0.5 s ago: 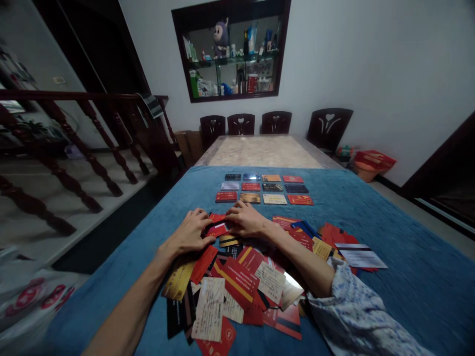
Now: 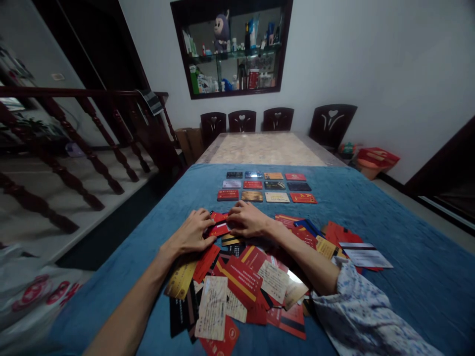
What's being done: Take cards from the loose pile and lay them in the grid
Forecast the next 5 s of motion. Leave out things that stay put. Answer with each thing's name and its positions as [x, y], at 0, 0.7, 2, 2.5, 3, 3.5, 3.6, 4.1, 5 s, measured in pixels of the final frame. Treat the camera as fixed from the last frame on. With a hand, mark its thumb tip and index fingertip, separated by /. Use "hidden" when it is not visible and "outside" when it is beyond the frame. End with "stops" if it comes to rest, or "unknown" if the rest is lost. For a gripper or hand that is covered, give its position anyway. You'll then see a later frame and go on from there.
small stack of red cards: [219, 223] [221, 221] [223, 217] [223, 216] [225, 214] [224, 219] [224, 220] [224, 217] [221, 214]
left hand: [213, 236]/[214, 231] [209, 224]/[215, 228] [209, 222]/[211, 222] [210, 222]/[212, 222] [211, 218]/[214, 218] [215, 220]/[219, 214] [214, 221]/[219, 212] [211, 222]/[216, 214] [213, 223]/[216, 208]
right hand: [230, 234]/[227, 225] [229, 215]/[228, 218] [236, 218]/[228, 209] [233, 213]/[232, 213] [231, 208]/[227, 206] [224, 216]/[223, 215] [226, 216]/[223, 214] [234, 215]/[228, 209] [236, 217]/[228, 207]

